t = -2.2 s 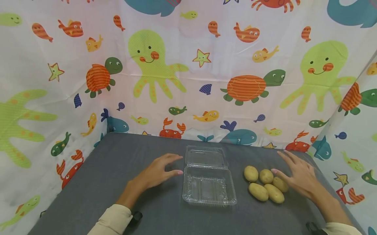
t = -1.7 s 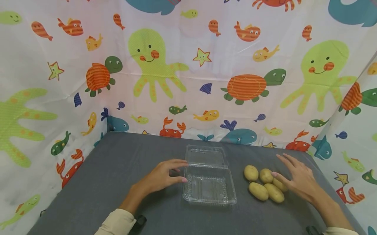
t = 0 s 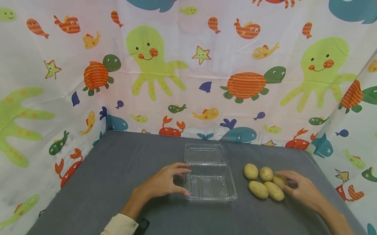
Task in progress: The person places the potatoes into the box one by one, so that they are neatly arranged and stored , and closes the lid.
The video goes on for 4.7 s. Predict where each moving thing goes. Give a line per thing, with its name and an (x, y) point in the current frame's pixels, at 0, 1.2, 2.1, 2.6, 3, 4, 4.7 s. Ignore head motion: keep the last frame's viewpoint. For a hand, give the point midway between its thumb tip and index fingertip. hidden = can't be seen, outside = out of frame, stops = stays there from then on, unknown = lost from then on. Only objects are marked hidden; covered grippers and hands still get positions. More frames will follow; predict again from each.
small round potato: (280, 181) (281, 181) (282, 179) (275, 176) (267, 176) (246, 175) (235, 176)
right hand: (275, 178) (277, 182) (278, 177) (271, 174) (265, 174) (244, 174) (233, 175)

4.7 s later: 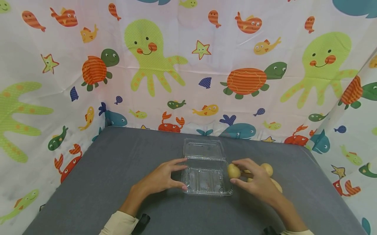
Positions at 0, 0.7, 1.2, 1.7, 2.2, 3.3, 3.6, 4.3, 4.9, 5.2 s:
small round potato: (234, 172) (226, 171) (219, 171) (213, 171) (209, 172) (201, 174) (199, 173) (194, 173) (192, 171) (191, 171)
right hand: (232, 170) (224, 170) (217, 169) (211, 170) (207, 171) (200, 173) (198, 172) (193, 171) (190, 170) (190, 170)

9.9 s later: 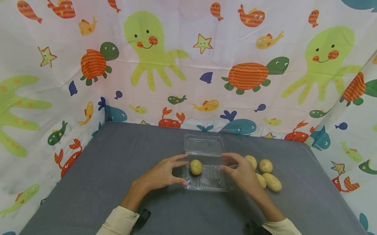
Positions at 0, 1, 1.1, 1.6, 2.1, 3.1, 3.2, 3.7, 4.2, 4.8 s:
right hand: (221, 160) (242, 162) (244, 163) (255, 165) (262, 168) (268, 175) (269, 175) (269, 177) stops

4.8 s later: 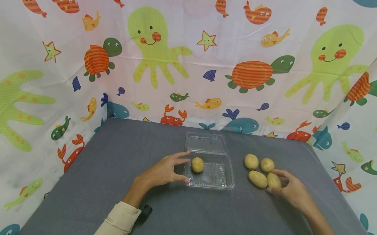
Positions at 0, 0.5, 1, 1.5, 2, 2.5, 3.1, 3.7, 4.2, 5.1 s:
oblong yellow potato: (274, 181) (275, 181) (276, 179) (271, 175) (261, 170) (253, 168) (243, 165) (234, 163) (225, 164) (216, 165)
right hand: (269, 178) (270, 177) (271, 174) (267, 170) (257, 166) (249, 165) (239, 162) (231, 161) (223, 162) (214, 163)

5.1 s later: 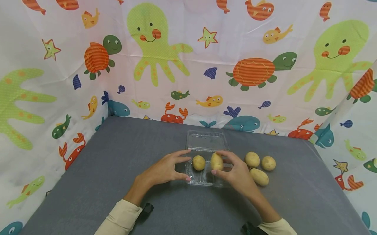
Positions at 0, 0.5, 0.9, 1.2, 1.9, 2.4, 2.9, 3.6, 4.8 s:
oblong yellow potato: (217, 163) (213, 163) (212, 164) stops
right hand: (215, 161) (211, 161) (210, 162) (209, 162) (209, 161) (208, 162) (209, 163) (215, 159) (237, 161)

